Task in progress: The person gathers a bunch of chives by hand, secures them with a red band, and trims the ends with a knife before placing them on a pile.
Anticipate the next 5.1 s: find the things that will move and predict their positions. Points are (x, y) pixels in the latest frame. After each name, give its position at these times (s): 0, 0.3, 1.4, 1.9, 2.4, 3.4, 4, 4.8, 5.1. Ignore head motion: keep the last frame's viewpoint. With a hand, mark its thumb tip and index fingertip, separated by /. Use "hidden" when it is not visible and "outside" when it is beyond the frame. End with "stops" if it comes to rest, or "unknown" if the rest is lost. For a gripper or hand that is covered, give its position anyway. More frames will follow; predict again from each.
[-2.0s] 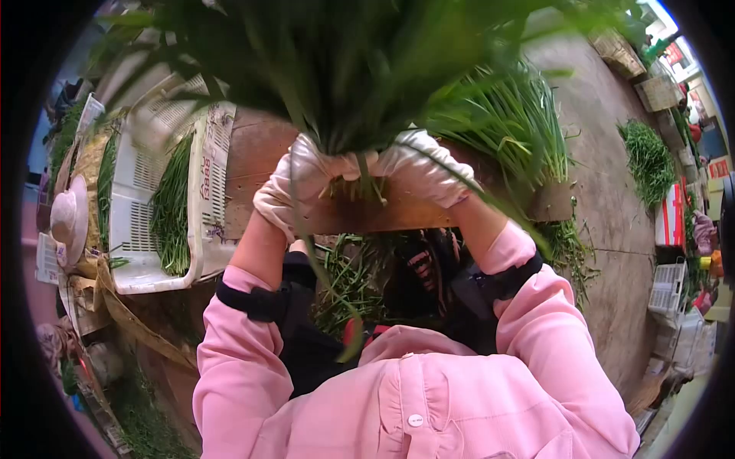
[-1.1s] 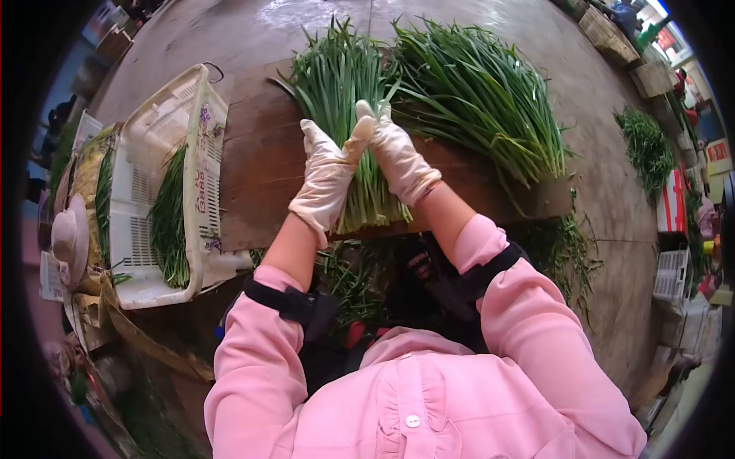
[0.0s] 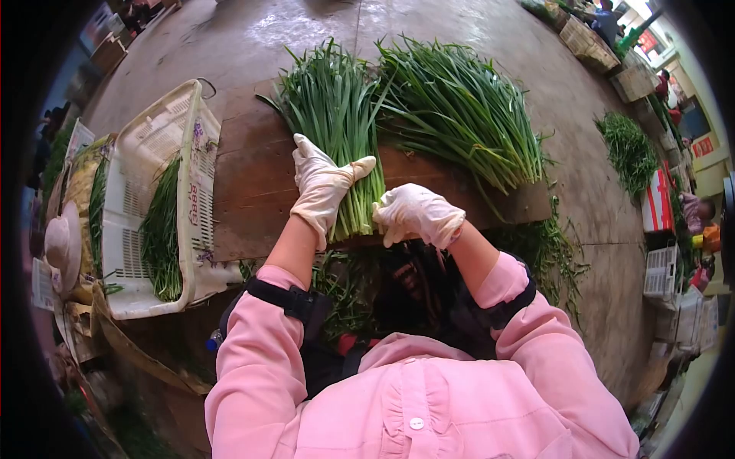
red tie band: hidden hidden hidden hidden hidden (260, 324) (244, 348) (216, 382) (227, 305)
right hand: (370, 215)/(380, 223) (330, 238)/(367, 163) (394, 179)/(391, 177) (419, 276)/(420, 277) (426, 256)/(422, 251) (422, 273)/(424, 265) (419, 275)/(415, 264) (242, 420)/(271, 430) (317, 370)/(335, 383)

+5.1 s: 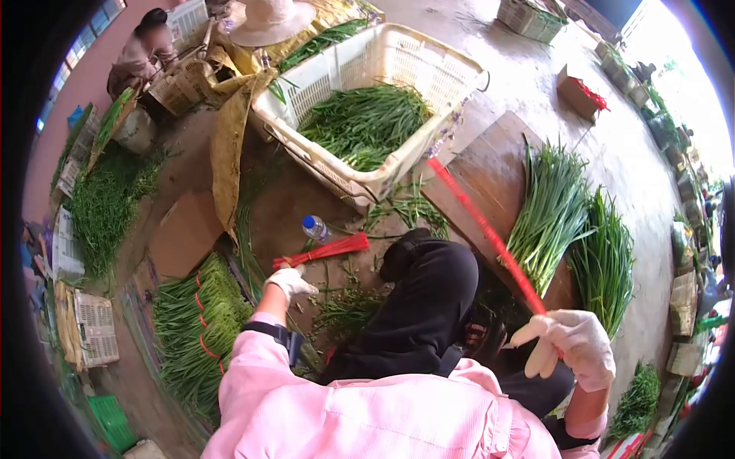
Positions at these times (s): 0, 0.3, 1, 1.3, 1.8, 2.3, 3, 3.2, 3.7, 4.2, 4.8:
red tie band: (491, 238) (515, 230) (501, 225) (490, 213) (491, 221) stops
left hand: (316, 286)/(297, 267) (318, 276)/(315, 276) (323, 248)/(322, 259) (341, 231)/(351, 245) (366, 213)/(384, 228) (437, 264)/(443, 232) (500, 146)/(505, 164) (548, 131)/(556, 160) (570, 183)/(568, 184) (585, 357)/(583, 349) (546, 205)/(517, 210)
right hand: (544, 323)/(527, 342) (543, 302)/(526, 318) (513, 274)/(492, 287) (496, 243)/(472, 246) (502, 302)/(490, 300) (434, 278)/(440, 268) (505, 309)/(495, 319) (531, 285)/(527, 284) (512, 292)/(505, 291) (605, 288)/(595, 258) (583, 255)/(566, 260)

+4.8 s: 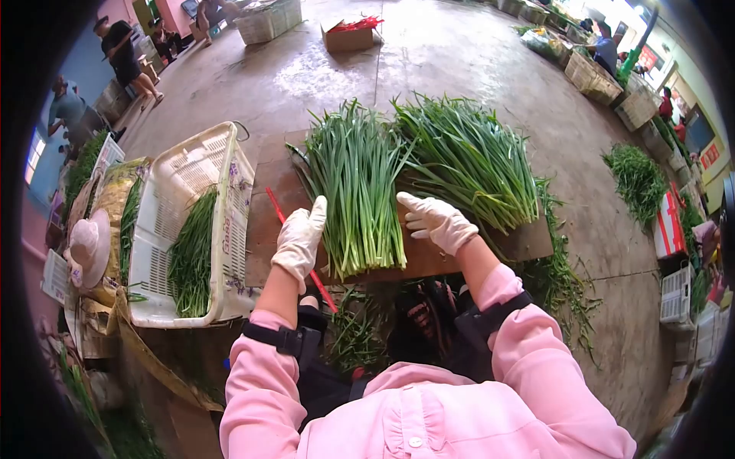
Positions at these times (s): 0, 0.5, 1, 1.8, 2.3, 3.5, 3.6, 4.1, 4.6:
bunch of green chives: (356, 193) (367, 181) (392, 245) (328, 130) (332, 149) (338, 182) (339, 181) (332, 186) (329, 193)
left hand: (322, 200)/(314, 225) (351, 186)/(356, 201) (393, 266)/(399, 265) (360, 211)/(360, 191) (356, 215)/(361, 201) (311, 214)/(315, 201) (310, 214)/(316, 202) (308, 216)/(318, 207) (301, 234)/(300, 187)
right hand: (402, 193)/(403, 206) (362, 190)/(359, 188) (398, 285)/(396, 261) (347, 226)/(347, 167) (344, 189)/(335, 172) (293, 214)/(287, 205) (294, 215)/(288, 206) (289, 219)/(298, 224) (296, 223)/(315, 255)

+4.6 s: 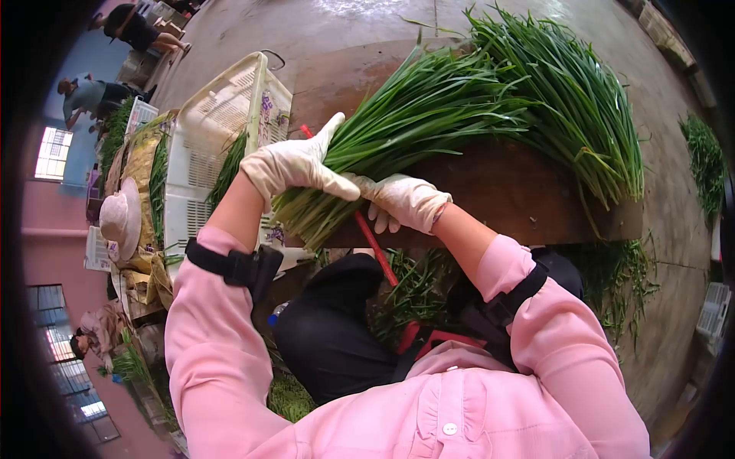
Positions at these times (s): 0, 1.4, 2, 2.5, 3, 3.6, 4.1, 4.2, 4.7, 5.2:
bunch of green chives: (390, 132) (397, 154) (402, 164) (377, 178) (377, 173) (379, 177) (370, 181) (373, 179) (371, 185) (361, 190)
red tie band: (361, 220) (388, 237) (379, 233) (367, 233) (359, 244) (355, 220) (354, 211) (350, 211) stops
left hand: (351, 195)/(349, 124) (349, 230)/(347, 138) (377, 263)/(346, 165) (339, 237)/(339, 181) (341, 209)/(336, 184) (326, 226)/(344, 207) (307, 207)/(324, 191) (331, 232)/(336, 197) (281, 258)/(295, 255) (248, 257)/(264, 229)
right hand: (343, 180)/(372, 218) (372, 243)/(364, 234) (369, 256)/(368, 242) (359, 236)/(352, 229) (346, 246)/(341, 237) (343, 228)/(346, 226) (345, 226)/(336, 215) (343, 226)/(332, 214) stops

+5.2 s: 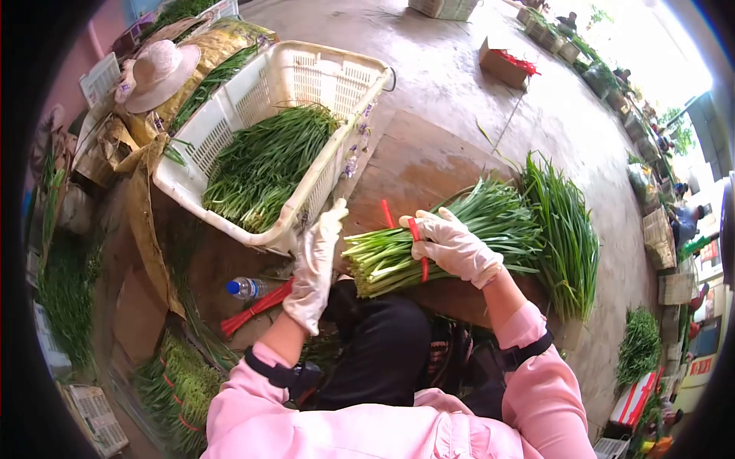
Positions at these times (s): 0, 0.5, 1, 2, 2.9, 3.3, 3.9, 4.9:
bunch of green chives: (450, 235) (452, 232) (450, 234) (451, 233) (458, 234) (459, 238) (487, 218) (497, 198)
red tie band: (418, 241) (416, 238) (415, 235) (415, 237) (413, 238) (421, 261) (461, 223) (529, 243)
left hand: (328, 220)/(344, 207) (359, 219)/(385, 223) (379, 198)/(374, 213) (397, 211)/(383, 218) (411, 198)/(413, 235) (416, 230)/(409, 229) (456, 203)/(448, 214) (542, 249)/(544, 254)
right hand: (415, 252)/(405, 235) (416, 253)/(417, 253) (417, 254)/(417, 253) (417, 254)/(415, 255) (412, 252)/(417, 245) (412, 248)/(424, 243) (484, 235)/(473, 227) (509, 298)/(539, 229)

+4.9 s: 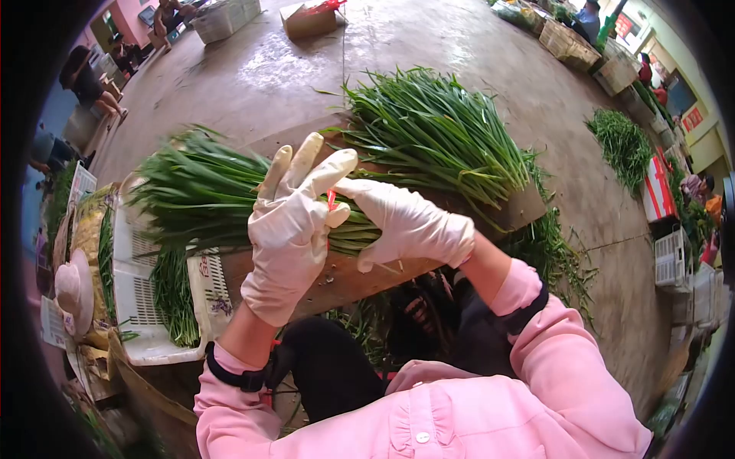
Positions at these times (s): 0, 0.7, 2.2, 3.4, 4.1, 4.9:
bunch of green chives: (253, 204) (292, 228) (285, 229) (275, 234) (283, 230) (283, 230)
red tie band: (332, 202) (333, 241) stops
left hand: (332, 205)/(331, 213) (338, 201)/(343, 199) stops
right hand: (363, 266)/(331, 179) (393, 227)/(396, 215) (382, 230)/(391, 232) (380, 234)/(391, 233) (393, 224)/(397, 213) (386, 244)/(399, 227)

